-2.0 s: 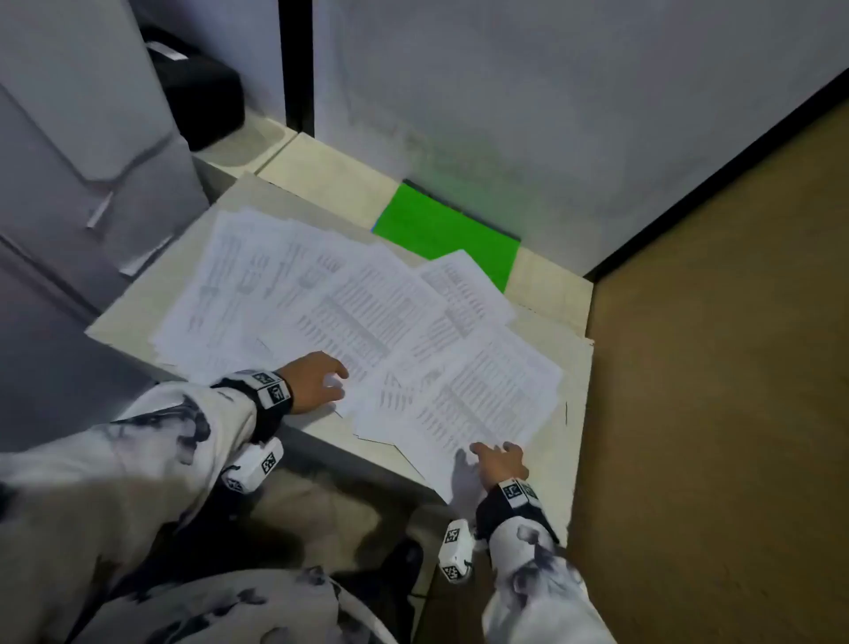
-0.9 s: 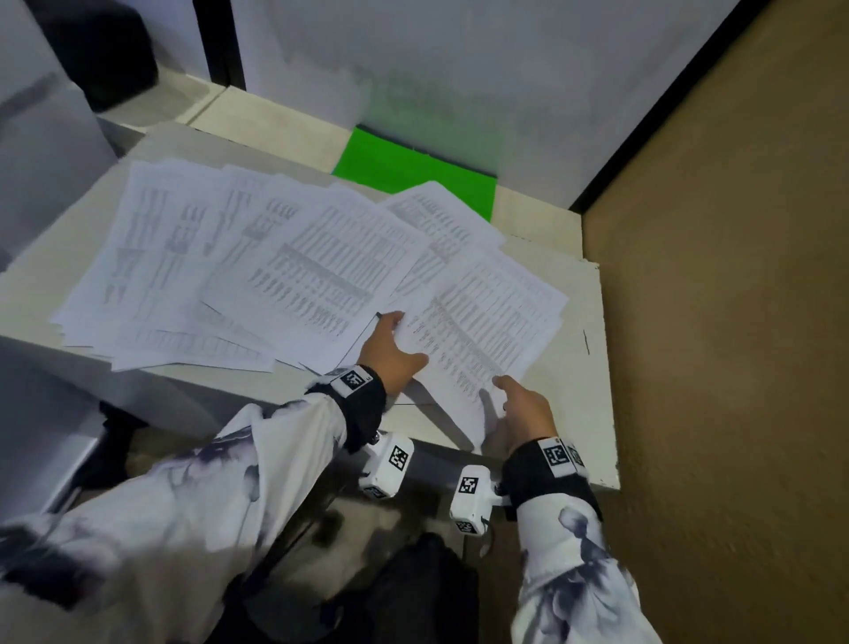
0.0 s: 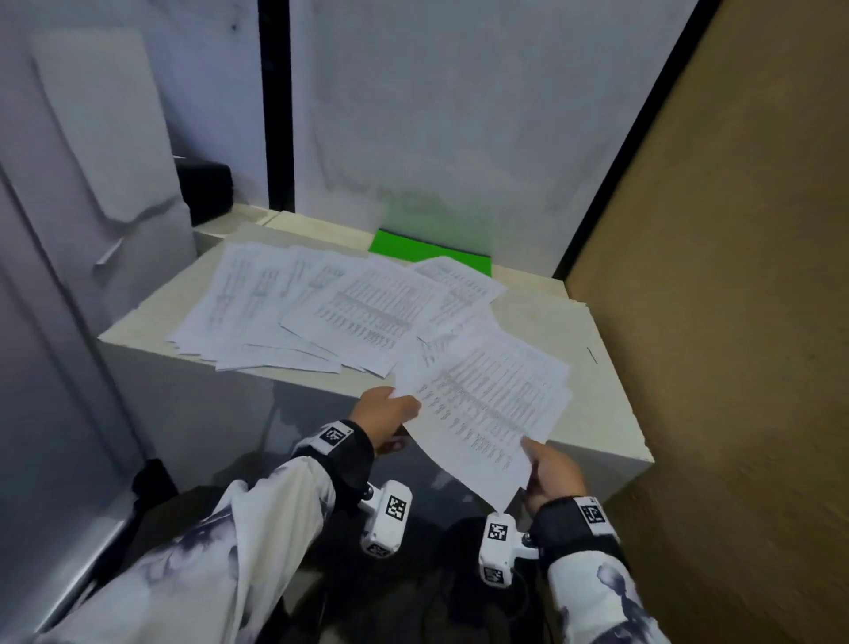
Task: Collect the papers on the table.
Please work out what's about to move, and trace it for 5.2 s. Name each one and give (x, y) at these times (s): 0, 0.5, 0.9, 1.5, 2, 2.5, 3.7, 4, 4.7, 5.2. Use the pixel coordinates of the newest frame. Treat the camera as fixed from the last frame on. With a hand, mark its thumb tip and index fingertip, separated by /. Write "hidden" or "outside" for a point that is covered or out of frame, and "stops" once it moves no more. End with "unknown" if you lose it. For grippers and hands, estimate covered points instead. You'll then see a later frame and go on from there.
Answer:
stack of printed papers: (484, 409) (483, 402) (490, 415) (515, 380) (510, 352) (498, 369) (507, 367) stops
printed paper sheet: (365, 313) (365, 313) (365, 313) (377, 320) (381, 323) (410, 267) hidden hidden hidden hidden
left hand: (417, 407)/(417, 410) (441, 383)/(429, 361) (438, 382)/(445, 359) (359, 328)/(324, 285) (353, 302)/(325, 277) (370, 239)/(379, 214) (452, 337)/(436, 311) (456, 334)/(434, 315) (422, 348)/(439, 307) (419, 318)/(425, 308)
right hand: (514, 448)/(511, 448) (521, 430)/(512, 436) (514, 426)/(516, 400) (547, 400)/(543, 378) (535, 374)/(534, 368) (529, 376)/(529, 361) (536, 371)/(539, 357) stops

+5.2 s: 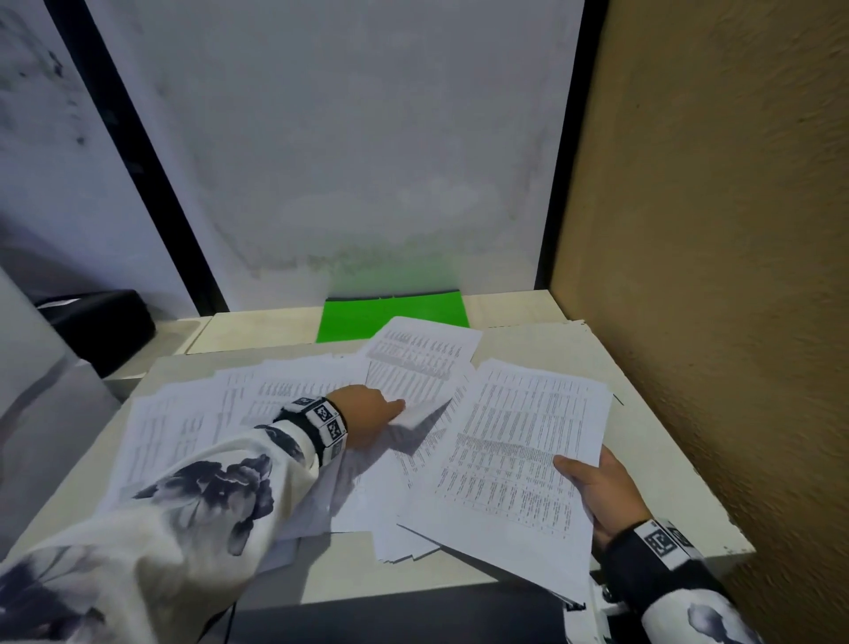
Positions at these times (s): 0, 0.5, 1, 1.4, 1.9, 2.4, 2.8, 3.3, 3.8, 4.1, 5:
stack of printed papers: (512, 465) (538, 476) (584, 466) (591, 479) (575, 482) (532, 490) (515, 488) (516, 488) (531, 492) (527, 507) (512, 490)
printed paper sheet: (414, 369) (512, 456) hidden hidden hidden hidden hidden hidden hidden hidden hidden
printed paper sheet: (427, 451) (427, 451) (427, 451) (427, 451) (427, 451) (427, 451) (368, 502) (391, 449) (369, 300) (470, 344) hidden
printed paper sheet: hidden hidden hidden hidden hidden hidden hidden hidden (404, 470) (408, 446) (419, 386)
left hand: (385, 429)/(390, 408) (486, 539)/(509, 499) (451, 588)/(445, 459) (418, 606)/(427, 464) (367, 493)/(362, 499) (378, 537)/(375, 573) (407, 527)/(414, 547) (408, 480)/(380, 479) (328, 336)/(324, 286) (399, 401)/(392, 355) (424, 433)/(381, 441)
right hand: (552, 464)/(550, 433) (568, 433)/(549, 438) (624, 464)/(623, 434) (631, 486)/(631, 449) (615, 483)/(611, 458) (569, 487)/(561, 456) (552, 490)/(541, 462) (551, 493)/(538, 469) (562, 486)/(552, 470) (575, 477)/(564, 473) (550, 486)/(539, 466)

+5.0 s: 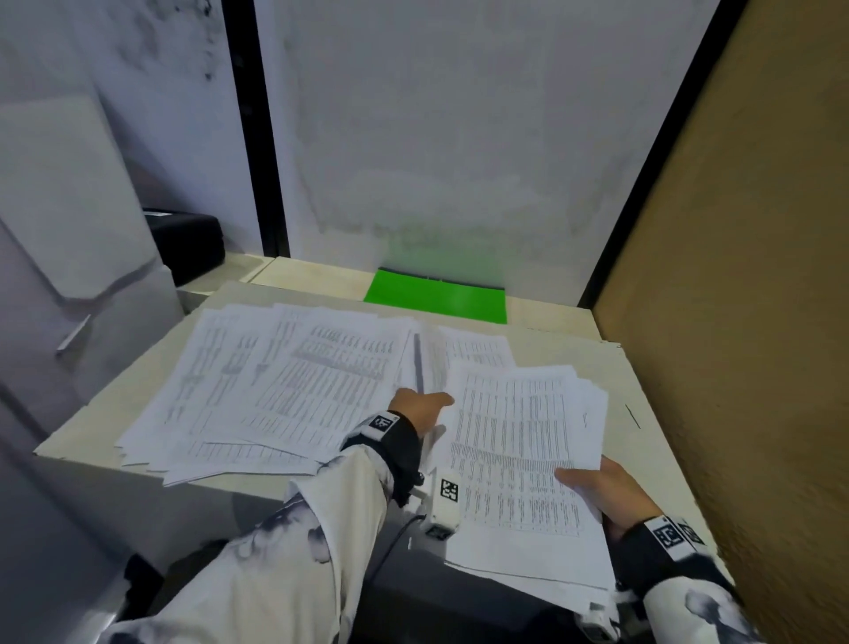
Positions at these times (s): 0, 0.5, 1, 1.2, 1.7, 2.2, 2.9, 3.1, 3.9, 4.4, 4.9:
stack of printed papers: (517, 471) (522, 475) (517, 473) (519, 470) (524, 483) (536, 492) (532, 464) (528, 473) (521, 472) (482, 467) (462, 449)
printed paper sheet: (458, 356) (454, 360) (461, 357) (454, 352) (473, 290) (533, 460) hidden hidden hidden hidden hidden
printed paper sheet: hidden hidden hidden hidden hidden (445, 381) (445, 381) (441, 384) (422, 289) (479, 449) hidden
bunch of printed papers: (308, 385) (308, 385) (308, 385) (308, 385) (308, 385) (308, 385) (308, 385) (308, 385) (308, 385) (308, 385) (281, 373)
left hand: (453, 398)/(409, 398) (456, 419)/(428, 412) (455, 402)/(453, 393) (432, 392)/(432, 361) (434, 308)/(438, 238) (495, 455)/(489, 410) (411, 427)/(367, 384) (431, 426)/(381, 397) (399, 277)/(391, 225) (427, 439)/(414, 402) (270, 380)/(203, 360)
right hand: (554, 476)/(548, 457) (558, 474)/(547, 457) (559, 475)/(550, 455) (562, 474)/(553, 454) (571, 476)/(559, 458) (570, 457)/(564, 453) (571, 474)/(570, 451) (566, 474)/(563, 451) (559, 471)/(554, 447) (531, 428)/(513, 433) (492, 449)/(496, 425)

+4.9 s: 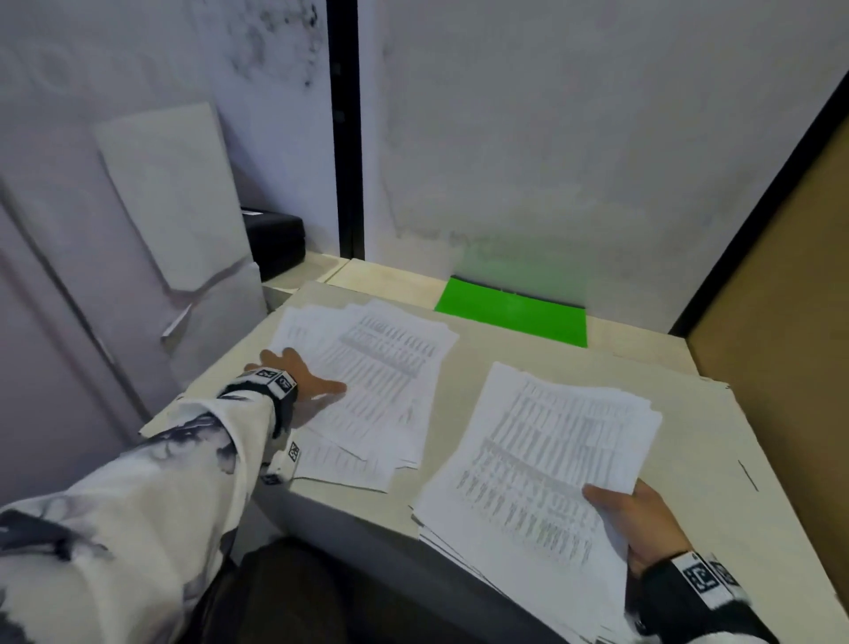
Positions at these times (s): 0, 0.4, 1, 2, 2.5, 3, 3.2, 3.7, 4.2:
stack of printed papers: (541, 485) (523, 472) (523, 474) (513, 494) (518, 490) (517, 478) (522, 491) (518, 494) (529, 515)
bunch of printed papers: (369, 388) (364, 389) (374, 393) (533, 463) hidden hidden hidden hidden hidden
printed paper sheet: hidden hidden hidden (340, 375) (340, 375) (356, 389) (358, 391) (371, 290) (520, 470)
left hand: (348, 386)/(286, 359) (345, 394)/(288, 346) (345, 384)/(328, 365) (454, 441)/(440, 419) (453, 406)/(412, 389) (341, 409)/(285, 374) (332, 406)/(295, 403) (342, 300)/(347, 294) (476, 450)/(469, 443)
right hand: (579, 491)/(581, 463) (561, 482)/(567, 455) (561, 481)/(562, 454) (588, 449)/(571, 460) (563, 489)/(561, 464) (557, 478)/(560, 454) (574, 483)/(566, 445) (562, 486)/(556, 448) (589, 446)/(570, 457)

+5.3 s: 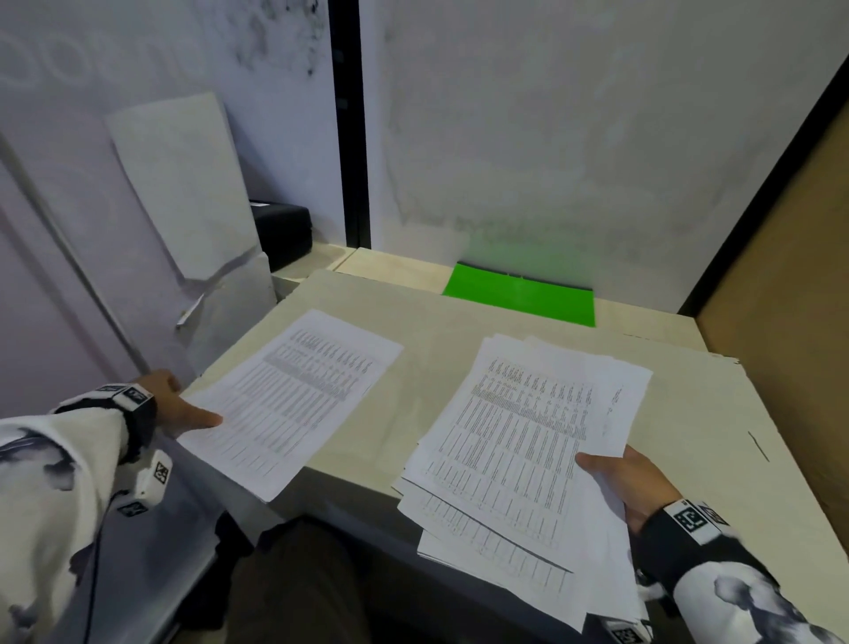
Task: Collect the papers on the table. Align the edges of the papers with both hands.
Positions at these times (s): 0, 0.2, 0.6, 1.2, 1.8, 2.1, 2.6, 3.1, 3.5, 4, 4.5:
stack of printed papers: (528, 471) (527, 472) (529, 468) (528, 470) (537, 485) (522, 461) (523, 421) (526, 286) (512, 329) (511, 303) (503, 336)
printed paper sheets: (289, 398) (276, 402) (302, 401) (337, 394) (547, 285) (535, 426) hidden hidden hidden hidden hidden
left hand: (211, 427)/(169, 402) (188, 436)/(164, 415) (234, 422)/(191, 414) (271, 415)/(271, 407) (471, 304)/(481, 276) (447, 442)/(444, 425) (474, 394)/(442, 377) (460, 269)/(445, 241) (462, 330)/(432, 297) (451, 303)/(423, 271) (450, 327)/(434, 281)
right hand: (575, 460)/(573, 429) (575, 460)/(574, 428) (574, 459)/(571, 430) (572, 457)/(568, 431) (573, 458)/(571, 437) (614, 413)/(599, 431) (574, 433)/(571, 396) (573, 324)/(572, 297) (561, 367)/(573, 342) (559, 337)/(568, 316) (544, 360)/(573, 313)

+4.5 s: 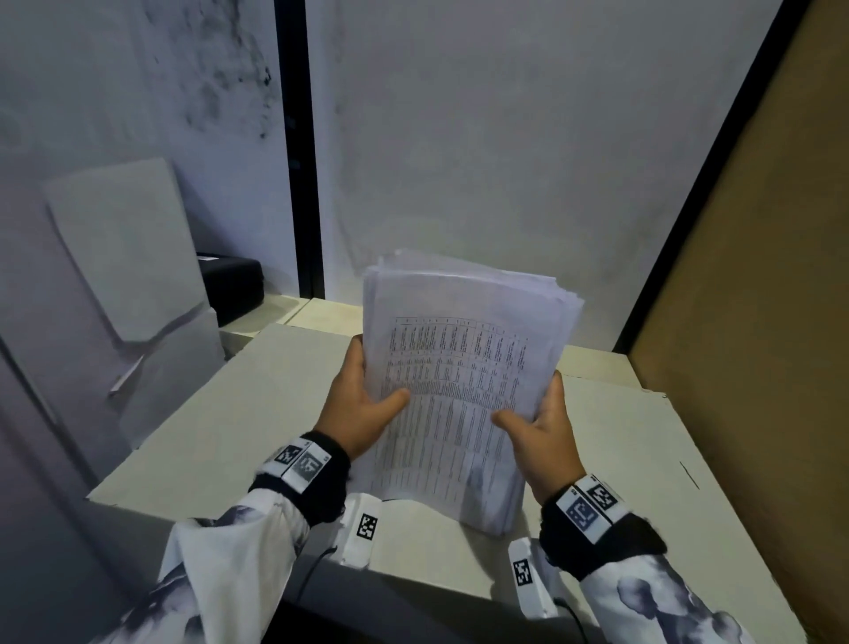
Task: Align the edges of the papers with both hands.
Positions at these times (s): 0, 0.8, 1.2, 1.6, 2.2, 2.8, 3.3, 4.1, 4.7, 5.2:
stack of printed papers: (456, 392) (449, 398) (446, 357) (450, 396) (444, 386) (443, 393) (440, 399) (443, 397) (454, 382) (455, 370)
left hand: (406, 386)/(389, 343) (393, 424)/(381, 390) (384, 382)/(367, 351) (379, 481)/(378, 422) (402, 368)/(384, 342) (412, 327)/(346, 243) (396, 323)/(386, 275) (406, 365)/(382, 327) (420, 358)/(398, 336) (392, 360)/(389, 347)
right hand: (495, 413)/(518, 366) (494, 455)/(490, 411) (501, 413)/(506, 375) (495, 477)/(484, 445) (494, 417)/(498, 384) (510, 342)/(563, 258) (509, 342)/(519, 284) (486, 387)/(488, 366) (508, 383)/(508, 357) (513, 392)/(511, 374)

